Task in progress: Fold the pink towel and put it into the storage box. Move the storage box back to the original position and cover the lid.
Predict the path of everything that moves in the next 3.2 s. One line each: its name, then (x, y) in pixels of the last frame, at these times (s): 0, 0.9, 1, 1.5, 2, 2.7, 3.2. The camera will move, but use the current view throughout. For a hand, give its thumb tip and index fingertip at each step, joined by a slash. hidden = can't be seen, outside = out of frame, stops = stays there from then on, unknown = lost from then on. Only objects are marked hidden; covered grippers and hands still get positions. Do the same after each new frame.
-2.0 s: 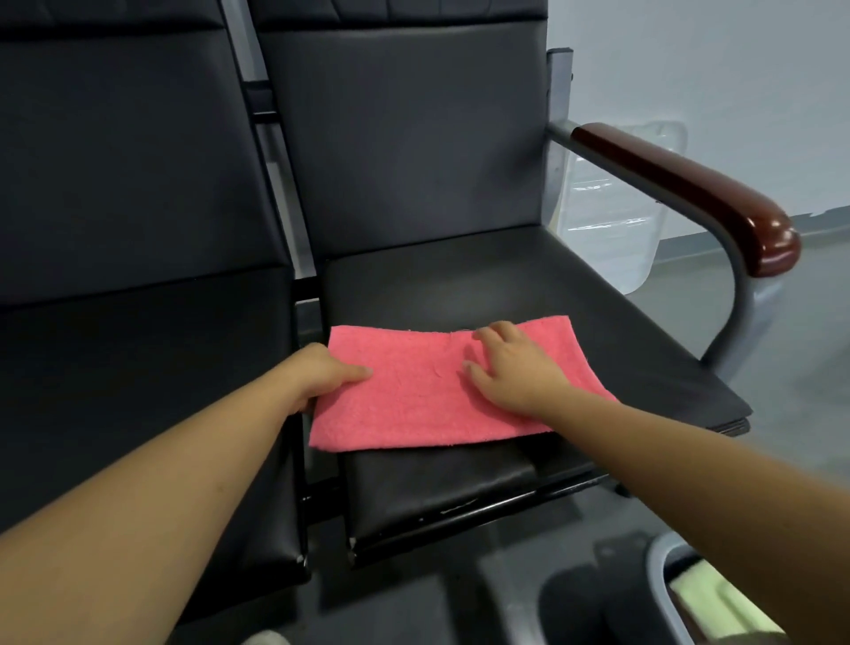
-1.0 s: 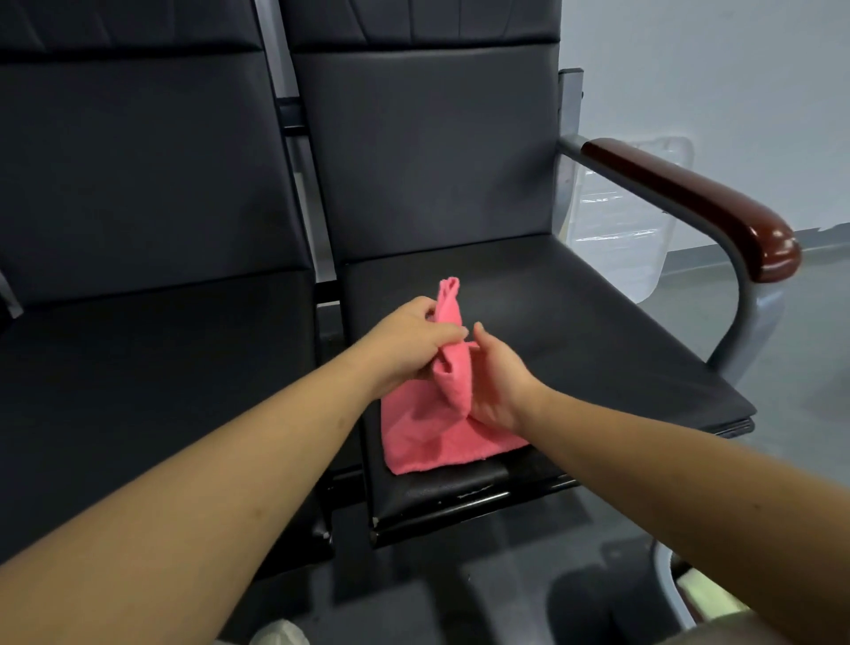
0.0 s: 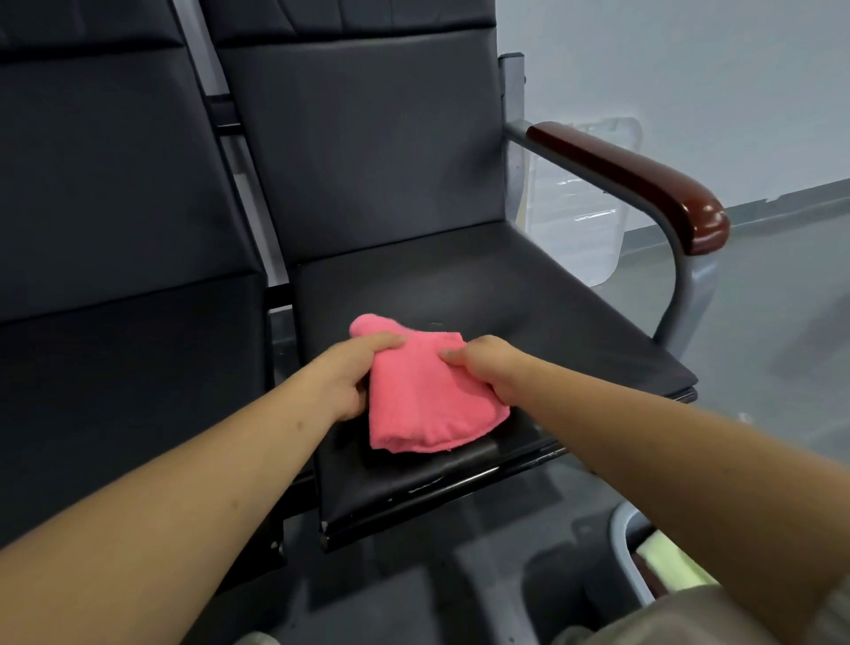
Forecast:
pink towel: (428, 392) (690, 382) (725, 415) (759, 563) (767, 467) stops
gray plastic storage box: (657, 561) (657, 561) (657, 561) (657, 561) outside (836, 550) outside
left hand: (413, 344)/(404, 353) (704, 340)/(706, 311) (723, 376)/(730, 346) (726, 499)/(724, 480) (696, 506)/(676, 485) (694, 428)/(687, 422) (684, 450)/(665, 430)
right hand: (438, 355)/(448, 366) (748, 380)/(716, 366) (787, 412)/(758, 397) (820, 603)/(827, 607) outside outside outside

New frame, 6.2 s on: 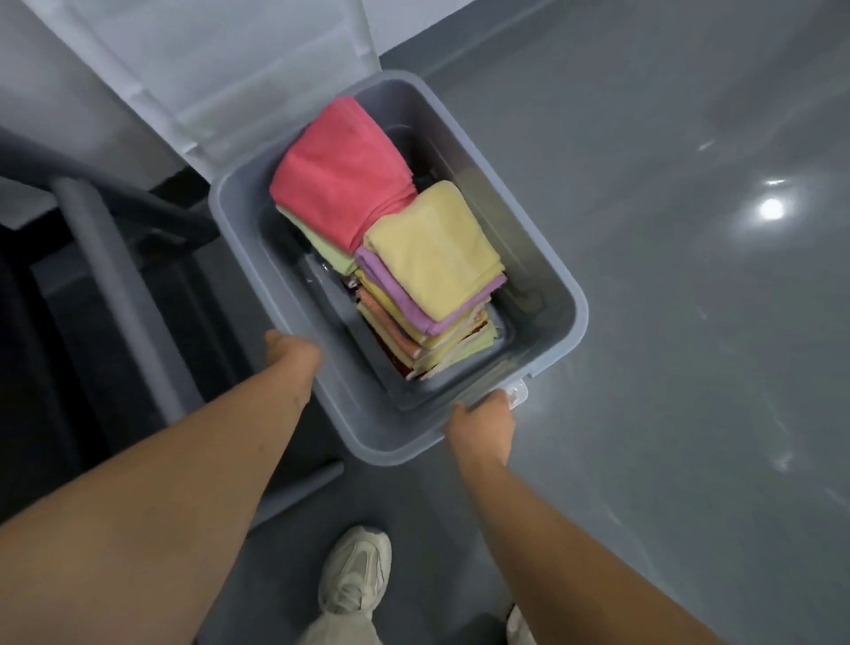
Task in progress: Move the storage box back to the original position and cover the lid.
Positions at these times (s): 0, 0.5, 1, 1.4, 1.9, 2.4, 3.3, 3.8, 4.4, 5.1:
white plastic box lid: (226, 60) (226, 60) (226, 60) (226, 60) (225, 9) outside (394, 238) (379, 250) (367, 247) (324, 240)
left hand: (295, 345)/(275, 336) (234, 281)/(232, 289) outside outside outside outside (331, 408)/(300, 379) (348, 419)/(340, 438) (340, 412)/(328, 422) (271, 270)/(238, 247)
right hand: (467, 405)/(481, 400) (446, 278)/(445, 285) outside outside outside outside (508, 322)/(508, 333) (500, 340)/(511, 370) (446, 362)/(454, 373) (368, 210)/(377, 229)

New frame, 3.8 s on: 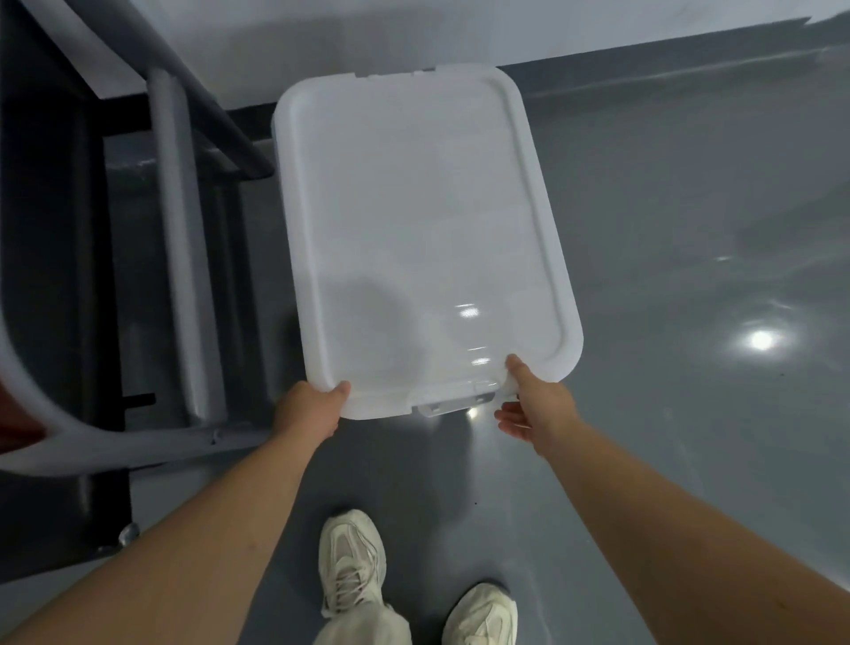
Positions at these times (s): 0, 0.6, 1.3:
white plastic box lid: (422, 239) (413, 233) (385, 211)
left hand: (343, 382)/(328, 398) (337, 374)/(320, 380) (326, 220)/(301, 190)
right hand: (509, 357)/(508, 388) (452, 360)/(455, 374) (434, 198)/(437, 217)

